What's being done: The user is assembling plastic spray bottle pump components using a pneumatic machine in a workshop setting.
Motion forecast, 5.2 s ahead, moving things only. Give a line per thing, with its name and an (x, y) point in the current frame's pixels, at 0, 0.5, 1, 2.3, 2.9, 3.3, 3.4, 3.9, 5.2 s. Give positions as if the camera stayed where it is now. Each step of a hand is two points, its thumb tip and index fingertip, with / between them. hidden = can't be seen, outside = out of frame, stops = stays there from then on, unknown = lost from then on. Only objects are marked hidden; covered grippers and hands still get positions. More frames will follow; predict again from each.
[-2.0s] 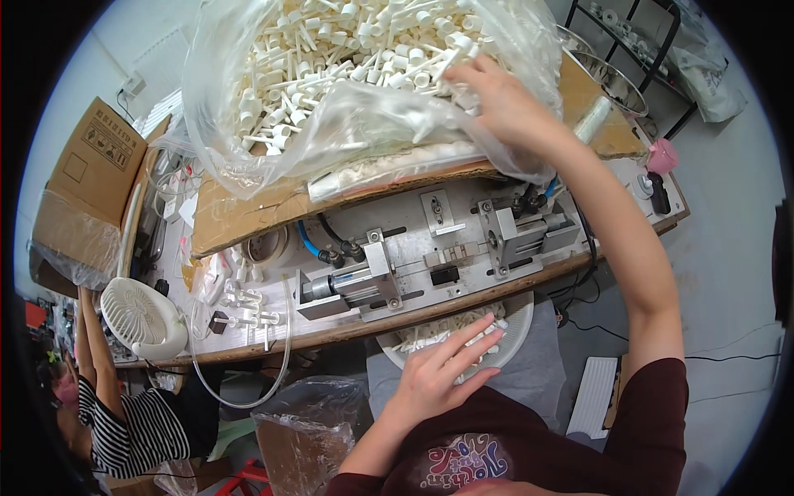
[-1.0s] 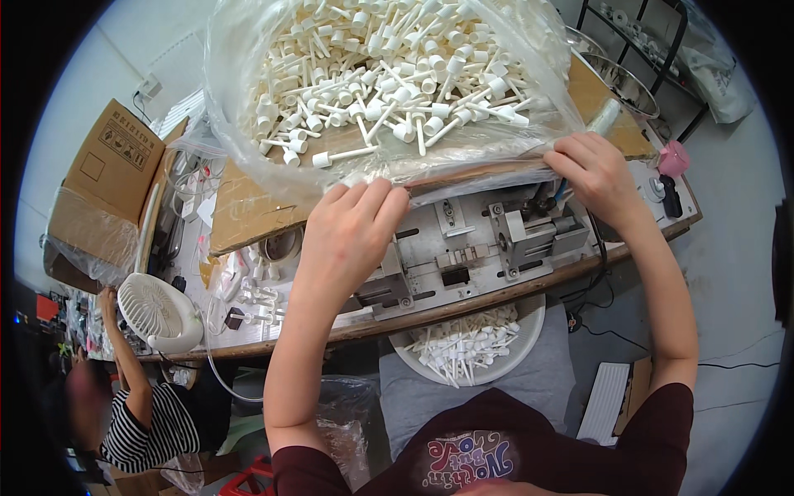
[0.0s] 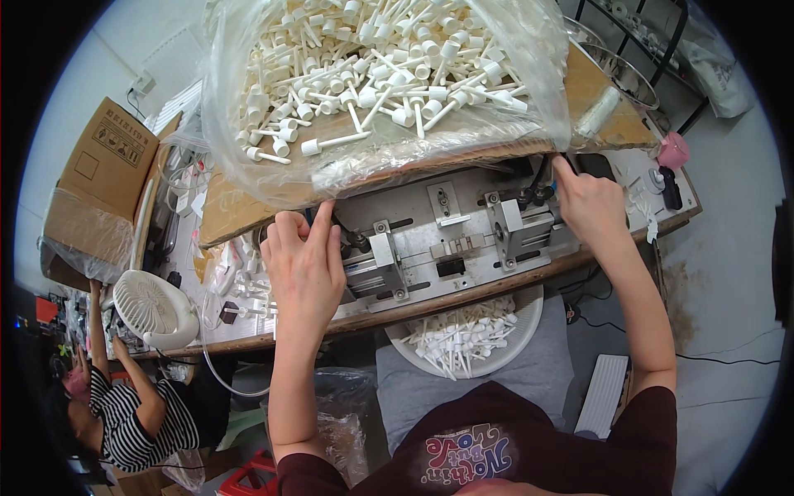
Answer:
white pump nozzle with long stem: hidden hidden (410, 118) (404, 247) (422, 267) (431, 274) (435, 279) (435, 284) (448, 249)
white pump nozzle with long stem: hidden hidden (468, 91) (447, 250) (447, 246) (447, 247) (447, 246) (448, 247) hidden
left hand: (336, 232)/(329, 204) (335, 229)/(321, 210) (409, 133)/(409, 106) (419, 280)/(415, 247) (432, 305)/(432, 277) (437, 310)/(439, 283) (440, 313)/(442, 287) (441, 319)/(441, 294) (454, 290)/(455, 272)
right hand: (563, 180)/(559, 163) (551, 174)/(552, 167) (480, 109)/(470, 100) (459, 296)/(455, 278) (463, 295)/(460, 277) (464, 292)/(460, 277) (463, 293)/(459, 278) (459, 292)/(453, 274) (484, 363)/(482, 354)

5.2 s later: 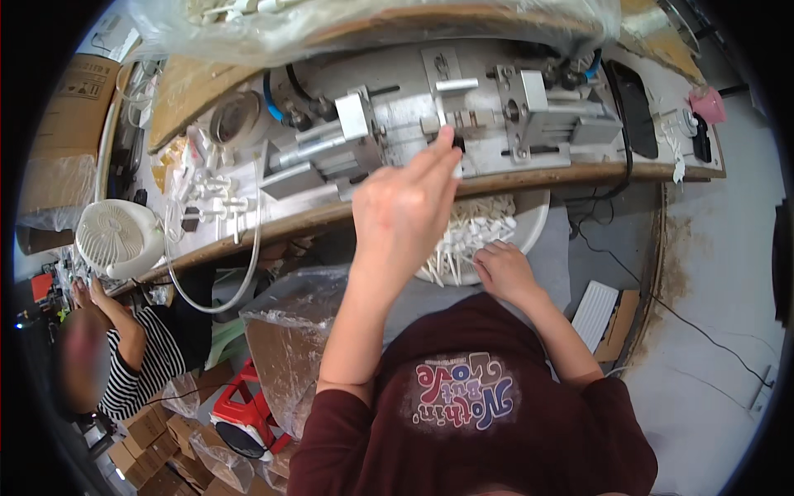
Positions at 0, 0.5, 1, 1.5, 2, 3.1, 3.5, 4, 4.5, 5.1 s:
round white plastic basket: (471, 231) (471, 231) (454, 222) (450, 218) (450, 198) (449, 214) (433, 219) (432, 234) (437, 230) (430, 220)
green plastic stool: hidden hidden hidden hidden (420, 216) (445, 241) (450, 277) (455, 279) (463, 280) (463, 280)
left hand: (449, 178)/(452, 155) (428, 279)/(432, 255) (447, 276)/(450, 264) (451, 259)/(446, 248) (409, 232)/(390, 217) (427, 208)/(433, 215) (393, 222)/(410, 216) (361, 238)/(336, 223) (441, 289)/(440, 285) (439, 279)/(443, 260)
right hand: (476, 270)/(475, 259) (447, 244)/(439, 226) (471, 277)/(459, 260) (453, 260)/(454, 248) (466, 234)/(453, 219) (468, 252)/(457, 236) (447, 282)/(435, 266) (451, 293)/(435, 280) (528, 220)/(536, 205) unknown

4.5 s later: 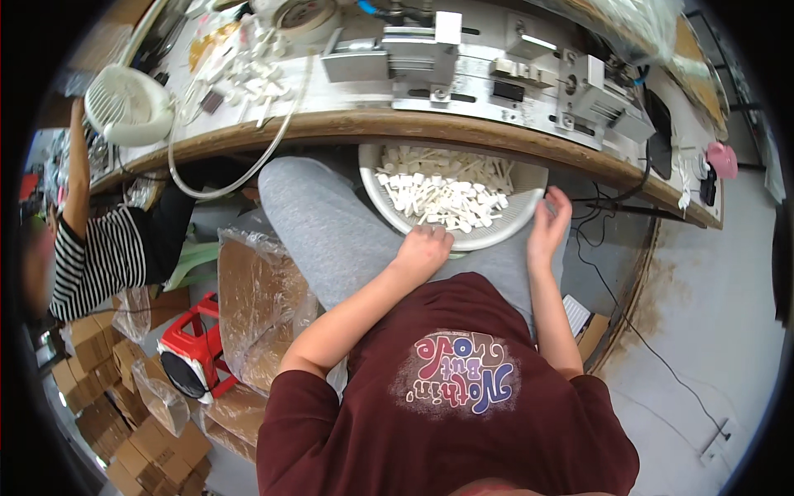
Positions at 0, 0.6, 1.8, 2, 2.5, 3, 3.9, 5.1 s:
round white plastic basket: (453, 186) (443, 178) (483, 174) stops
white pump nozzle with long stem: hidden hidden hidden hidden outside (505, 83) (507, 74) hidden
white pump nozzle with long stem: hidden hidden hidden hidden outside outside (586, 9) (509, 72)
left hand: (438, 248)/(439, 243) (439, 237)/(448, 219) (518, 23)/(546, 5) outside outside (499, 131)/(510, 105) (504, 127)/(513, 104) outside

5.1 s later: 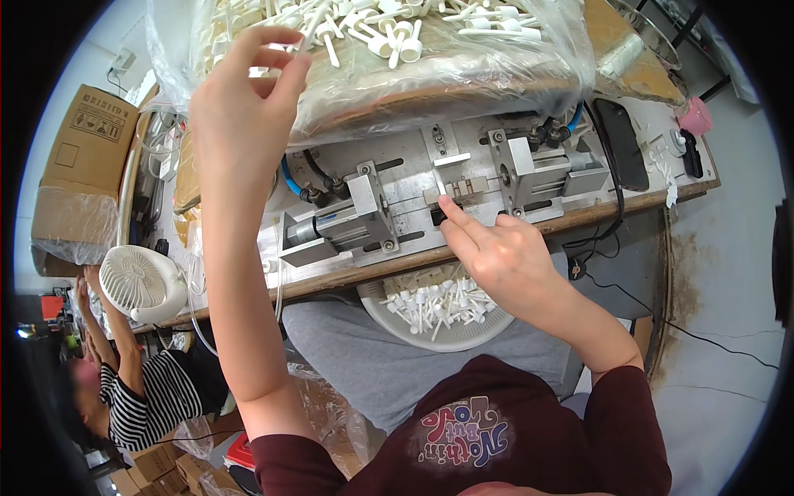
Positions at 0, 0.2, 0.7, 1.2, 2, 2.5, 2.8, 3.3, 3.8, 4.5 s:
white pump nozzle with long stem: (305, 41) (323, 49) (433, 213) (445, 198) (444, 189) (464, 248) hidden hidden hidden hidden
bunch of white pump nozzles: hidden hidden hidden (399, 47) (457, 4) (449, 5) (482, 117) (538, 191) (544, 212) (523, 237)
white pump nozzle with long stem: hidden hidden hidden hidden hidden hidden (407, 170) (444, 227) (443, 191) (449, 223)
white pump nozzle with long stem: hidden hidden hidden hidden hidden hidden (424, 130) (492, 194) (502, 218) (477, 284)
left hand: (306, 60)/(298, 43) (338, 88)/(314, 68) (438, 259)/(440, 228) (457, 250)/(457, 228) (455, 246)/(455, 221) (472, 272)/(465, 237) (397, 232)/(382, 177) (458, 270)/(449, 240) (458, 246)/(455, 224) (473, 316)/(475, 266)
right hand: (471, 246)/(459, 231) (468, 248)/(456, 230) (413, 20)/(394, 3) (415, 51)/(393, 45) outside outside (478, 119)/(458, 118) (534, 191)/(510, 179) (543, 209)/(531, 211) (522, 242)/(507, 245)

